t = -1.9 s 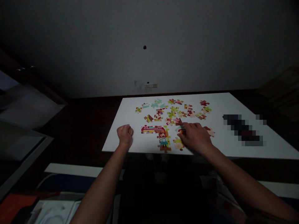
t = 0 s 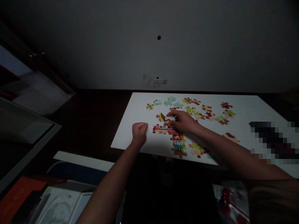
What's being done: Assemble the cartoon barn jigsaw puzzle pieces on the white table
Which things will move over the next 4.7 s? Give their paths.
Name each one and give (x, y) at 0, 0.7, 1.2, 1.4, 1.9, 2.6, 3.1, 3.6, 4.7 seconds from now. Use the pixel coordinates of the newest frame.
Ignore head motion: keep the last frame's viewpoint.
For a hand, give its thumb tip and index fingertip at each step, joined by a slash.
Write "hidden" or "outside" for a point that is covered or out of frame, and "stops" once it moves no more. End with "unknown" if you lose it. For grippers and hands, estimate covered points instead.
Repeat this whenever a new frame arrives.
right hand: (171, 123)/(169, 117) (167, 122)/(162, 121) (167, 124)/(161, 119) (167, 124)/(161, 120) (166, 125)/(163, 117) (193, 137)/(188, 133) (252, 171)/(240, 164) (259, 207)/(242, 192) (227, 205)/(219, 191)

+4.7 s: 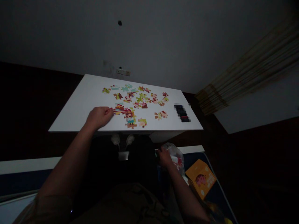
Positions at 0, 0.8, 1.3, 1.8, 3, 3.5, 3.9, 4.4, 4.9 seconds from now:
pale blue puzzle piece with red corner: hidden (150, 122) (146, 116) stops
dark red barn door puzzle piece: (165, 95) (165, 95) (165, 95) (165, 95) hidden (166, 94) (161, 93) (120, 116) (120, 116)
left hand: (113, 111)/(109, 118) (111, 111)/(108, 117) (112, 109)/(108, 111) (113, 108)/(110, 107) (112, 116)/(112, 116) (105, 110)/(106, 112) (102, 107)/(104, 109) (102, 107)/(106, 109) (106, 110)/(111, 110)
right hand: (161, 158)/(158, 152) (150, 127)/(152, 124) (145, 120)/(147, 117) (148, 119)/(149, 117) (160, 93)/(163, 95) (161, 93)/(165, 94) (159, 92)/(162, 91) (124, 116)/(121, 114) (128, 116)/(122, 114)

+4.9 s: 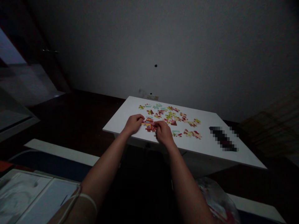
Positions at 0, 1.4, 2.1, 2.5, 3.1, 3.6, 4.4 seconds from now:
pale blue puzzle piece with red corner: (177, 134) (177, 134) (177, 134) (177, 134) (177, 131) (177, 130) (147, 122)
left hand: (143, 119)/(145, 120) (151, 130)/(152, 125) (149, 124)/(150, 122) (140, 121)/(146, 115) (139, 120)/(143, 117) (142, 120)/(145, 120) (147, 124)/(149, 120)
right hand: (159, 127)/(154, 124) (163, 129)/(158, 128) (172, 129)/(167, 128) (182, 134)/(177, 124) (180, 135)/(176, 127) (182, 131)/(180, 126) (152, 125)/(150, 120)

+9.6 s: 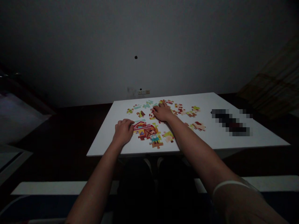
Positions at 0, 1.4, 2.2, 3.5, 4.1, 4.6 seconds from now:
red patterned barn wall puzzle piece: hidden (154, 111) (140, 126) (135, 134) stops
left hand: (133, 126)/(135, 123) (133, 126)/(135, 123) (137, 126)/(138, 128) (136, 129)/(137, 127) (136, 131)/(138, 128) (136, 132)/(140, 131)

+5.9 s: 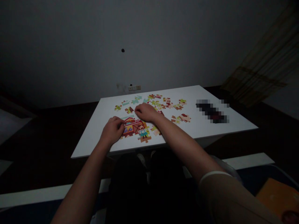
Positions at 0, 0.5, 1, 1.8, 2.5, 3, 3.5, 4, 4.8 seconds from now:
red and white roof edge puzzle piece: hidden (142, 113) (141, 114) (132, 120) (136, 119) (137, 121) stops
right hand: (137, 112)/(137, 113) (145, 108)/(147, 107) (139, 117)/(139, 115) (135, 120)/(127, 116) (138, 120)/(133, 119) (174, 115)/(170, 114) (184, 117)/(177, 111) (183, 119)/(180, 115) (191, 117)/(189, 111)

